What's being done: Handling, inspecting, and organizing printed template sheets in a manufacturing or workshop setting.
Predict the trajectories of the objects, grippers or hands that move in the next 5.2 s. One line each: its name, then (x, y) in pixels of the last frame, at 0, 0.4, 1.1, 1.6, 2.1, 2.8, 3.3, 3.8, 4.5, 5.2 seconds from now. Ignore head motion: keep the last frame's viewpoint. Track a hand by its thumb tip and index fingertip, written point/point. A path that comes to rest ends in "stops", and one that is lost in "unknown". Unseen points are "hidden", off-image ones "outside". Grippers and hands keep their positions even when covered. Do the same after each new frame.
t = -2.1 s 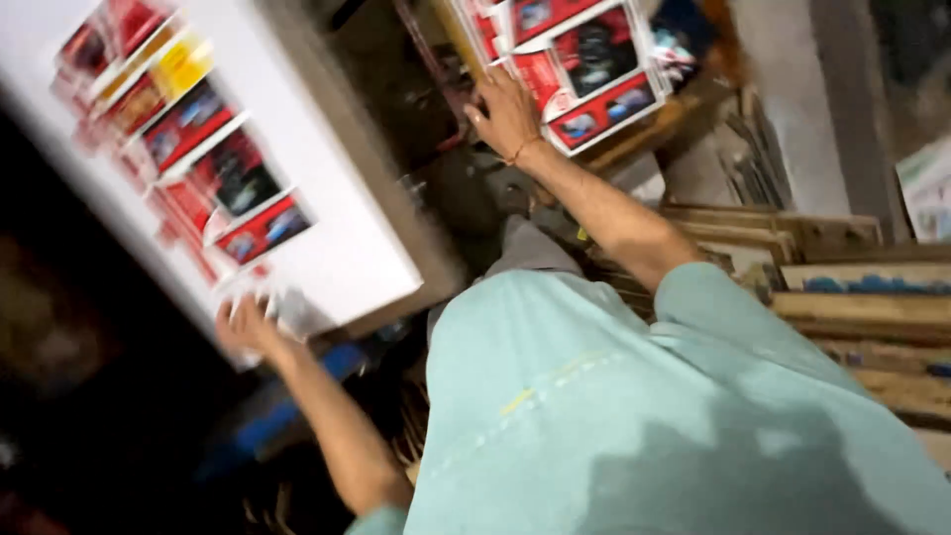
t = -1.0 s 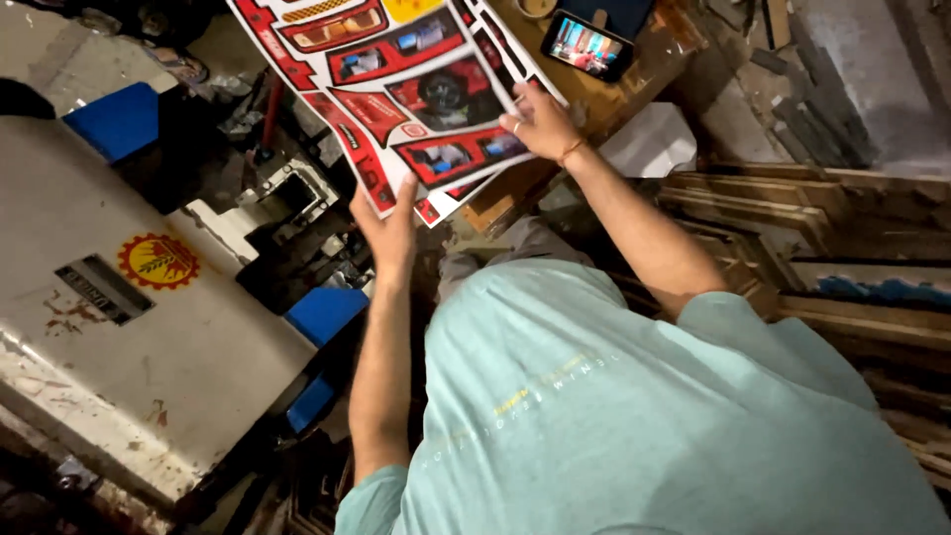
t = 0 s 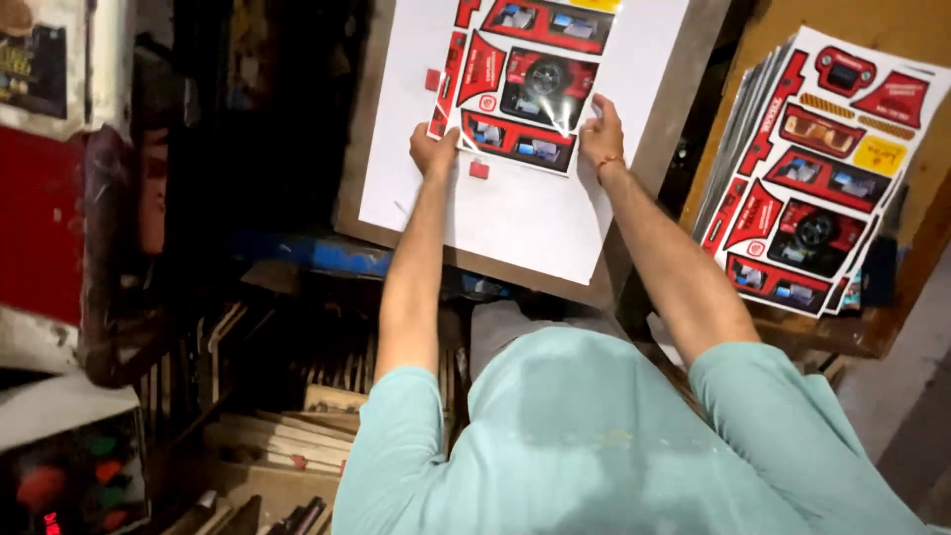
red car sticker sheet: (529, 30) (425, 27) (425, 27) (425, 27) (425, 27) hidden hidden hidden hidden hidden
red car sticker sheet: (820, 175) (820, 175) (874, 207) (901, 200) (611, 73) outside outside outside outside hidden
red car sticker sheet: hidden hidden hidden hidden (824, 167) (824, 167) (812, 183) (803, 178) (645, 91) (533, 23)
left hand: (456, 130)/(442, 132) (417, 177)/(396, 166) (721, 310)/(721, 290) (820, 277)/(809, 258) (503, 183)/(497, 168) (409, 144)/(399, 146) (617, 250)/(613, 236) (741, 269)/(731, 251) (545, 205)/(539, 190) (429, 126)/(422, 128)
right hand: (590, 126)/(594, 101) (669, 176)/(708, 147) (718, 256)/(734, 253) (839, 288)/(845, 264) (656, 197)/(667, 159) (646, 139)/(651, 130) (693, 263)/(718, 264) (768, 280)/(783, 270) (702, 223)/(709, 182) (595, 137)/(592, 121)

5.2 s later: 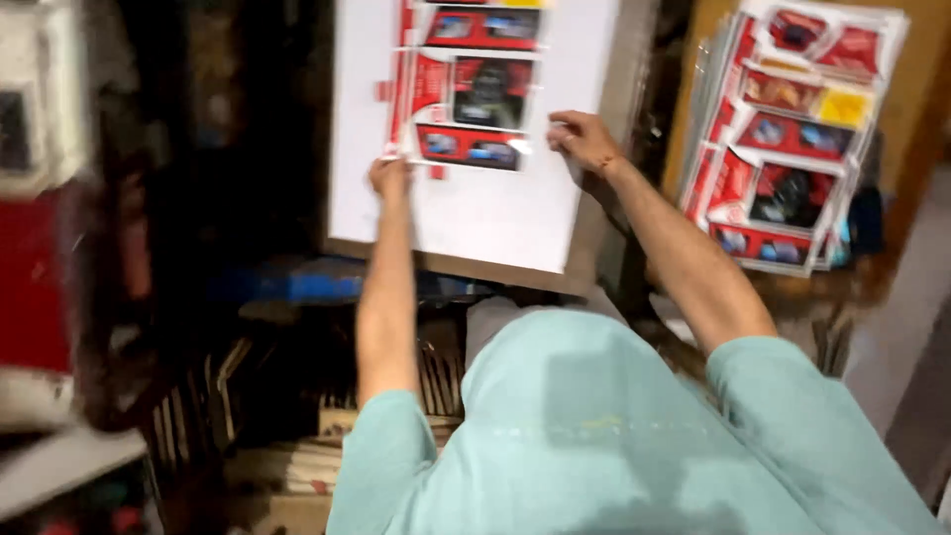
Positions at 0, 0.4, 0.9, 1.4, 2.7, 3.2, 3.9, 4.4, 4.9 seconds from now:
red car sticker sheet: (473, 37) (352, 50) hidden hidden hidden hidden hidden hidden hidden
red car sticker sheet: (795, 141) (774, 114) (799, 130) (825, 137) (373, 76) (373, 76) (373, 76) (373, 76) hidden
red car sticker sheet: hidden hidden hidden hidden (795, 128) (802, 134) (827, 123) (508, 82) (444, 58)
left hand: (399, 156)/(392, 159) (405, 231)/(390, 222) (670, 263)/(669, 243) (723, 217)/(713, 202) (349, 207)/(329, 198) (619, 245)/(615, 229) (734, 225)/(727, 205) (435, 197)/(424, 188) (399, 171)/(388, 175)
right hand: (555, 132)/(549, 118) (646, 213)/(686, 198) (666, 226)/(676, 222) (758, 227)/(758, 205) (645, 166)/(661, 155) (667, 224)/(685, 215) (771, 223)/(766, 202) (572, 186)/(575, 153) (539, 141)/(531, 124)

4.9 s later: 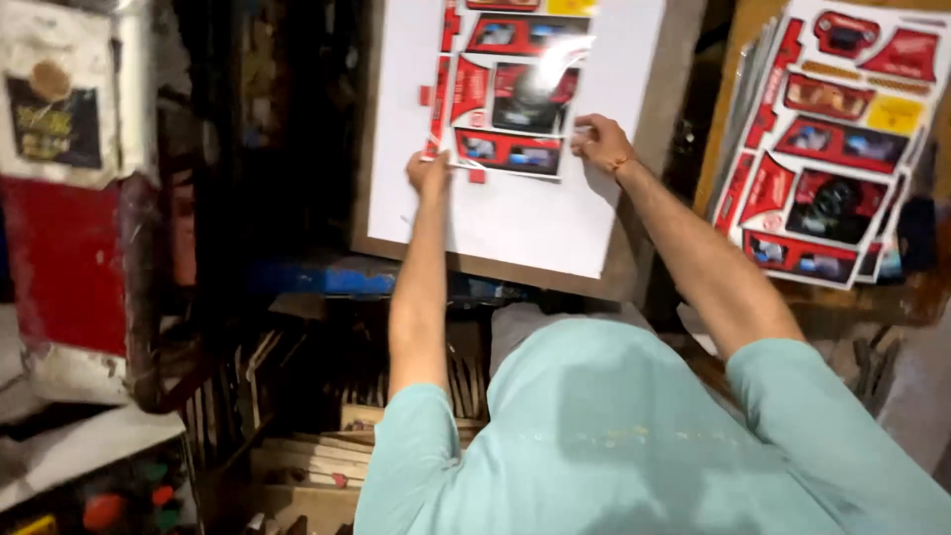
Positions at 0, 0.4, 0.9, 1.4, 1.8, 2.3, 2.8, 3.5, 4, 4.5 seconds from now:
red car sticker sheet: (513, 42) (475, 15) (475, 15) (475, 15) (475, 15) hidden hidden hidden hidden hidden
red car sticker sheet: (825, 146) (868, 163) (808, 164) (827, 156) (635, 76) (516, 33) (417, 50) stops
red car sticker sheet: hidden hidden hidden hidden (820, 151) (820, 151) (818, 137) (782, 143) (741, 132) (550, 60)
left hand: (446, 148)/(435, 150) (457, 200)/(442, 187) (699, 292)/(701, 270) (769, 252)/(752, 237) (555, 200)/(550, 185) (451, 132)/(437, 132) (417, 186)/(400, 177) (697, 278)/(687, 243) (733, 224)/(713, 195) (485, 177)/(475, 171)
right hand: (589, 137)/(583, 119) (726, 221)/(758, 221) (708, 254)/(716, 251) (831, 282)/(830, 260) (710, 220)/(711, 182) (578, 142)/(581, 117) (693, 193)/(710, 189) (687, 247)/(700, 240) (787, 241)/(809, 225) (613, 180)/(623, 144)

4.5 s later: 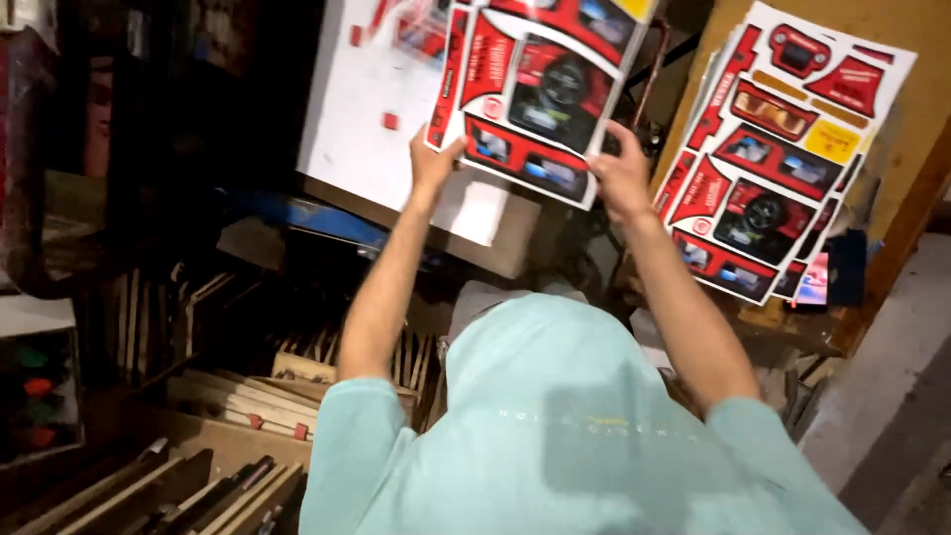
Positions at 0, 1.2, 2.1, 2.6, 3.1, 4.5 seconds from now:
red car sticker sheet: (776, 156) (808, 146) (713, 127) (465, 13) (450, 37) hidden
red car sticker sheet: hidden hidden (771, 160) (771, 160) (771, 160) (727, 119)
left hand: (468, 138)/(459, 132) (596, 204)/(592, 190) (637, 203)/(637, 174) (394, 117)/(385, 117) (377, 129)/(372, 128) (689, 208)/(687, 184)
right hand: (592, 161)/(606, 127) (670, 221)/(688, 225) (725, 241)/(723, 206) (516, 120)/(526, 102) (577, 121)/(583, 118) (746, 250)/(739, 217)

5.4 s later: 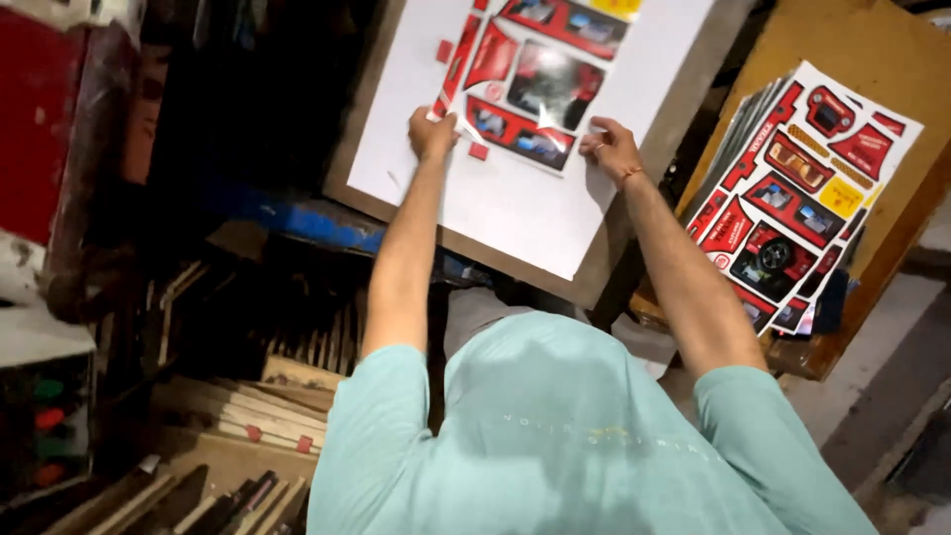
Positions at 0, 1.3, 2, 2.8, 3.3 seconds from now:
red car sticker sheet: (788, 208) (812, 216) (582, 56) (443, 53) hidden
red car sticker sheet: hidden hidden (792, 210) (784, 193) (830, 213)
left hand: (450, 112)/(441, 113) (812, 291)/(812, 279) (493, 154)/(488, 150) (406, 129)/(392, 119) (641, 249)/(639, 231)
right hand: (595, 143)/(592, 118) (812, 307)/(813, 295) (634, 172)/(644, 141) (672, 174)/(692, 180) (706, 232)/(725, 238)

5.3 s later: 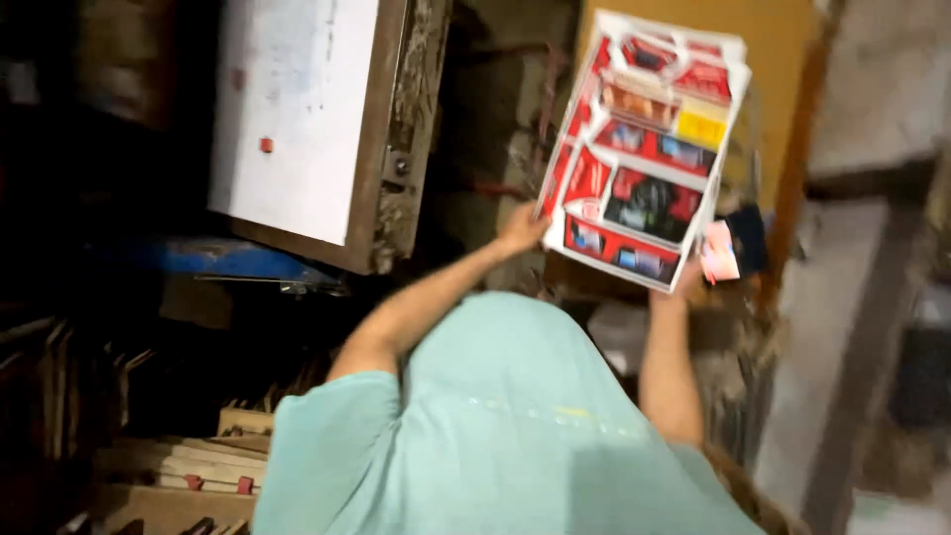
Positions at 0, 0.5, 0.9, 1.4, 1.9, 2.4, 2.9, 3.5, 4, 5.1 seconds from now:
red car sticker sheet: (646, 152) (558, 139) (549, 143) (571, 131) (304, 22) (146, 6) (146, 6) (146, 6) (146, 6) hidden
red car sticker sheet: hidden hidden hidden hidden (544, 103) (544, 103) (604, 123) (587, 104) (575, 93) (610, 69)
left hand: (553, 218)/(554, 207) (478, 430)/(459, 451) unknown
right hand: (692, 245)/(672, 233) (591, 219)/(597, 209) (575, 216)/(580, 206) (599, 222)/(609, 200) (420, 125)/(433, 94) (312, 74)/(314, 51) (569, 206)/(613, 183) (583, 196)/(607, 171) (615, 204)/(620, 199) (525, 180)/(566, 148)

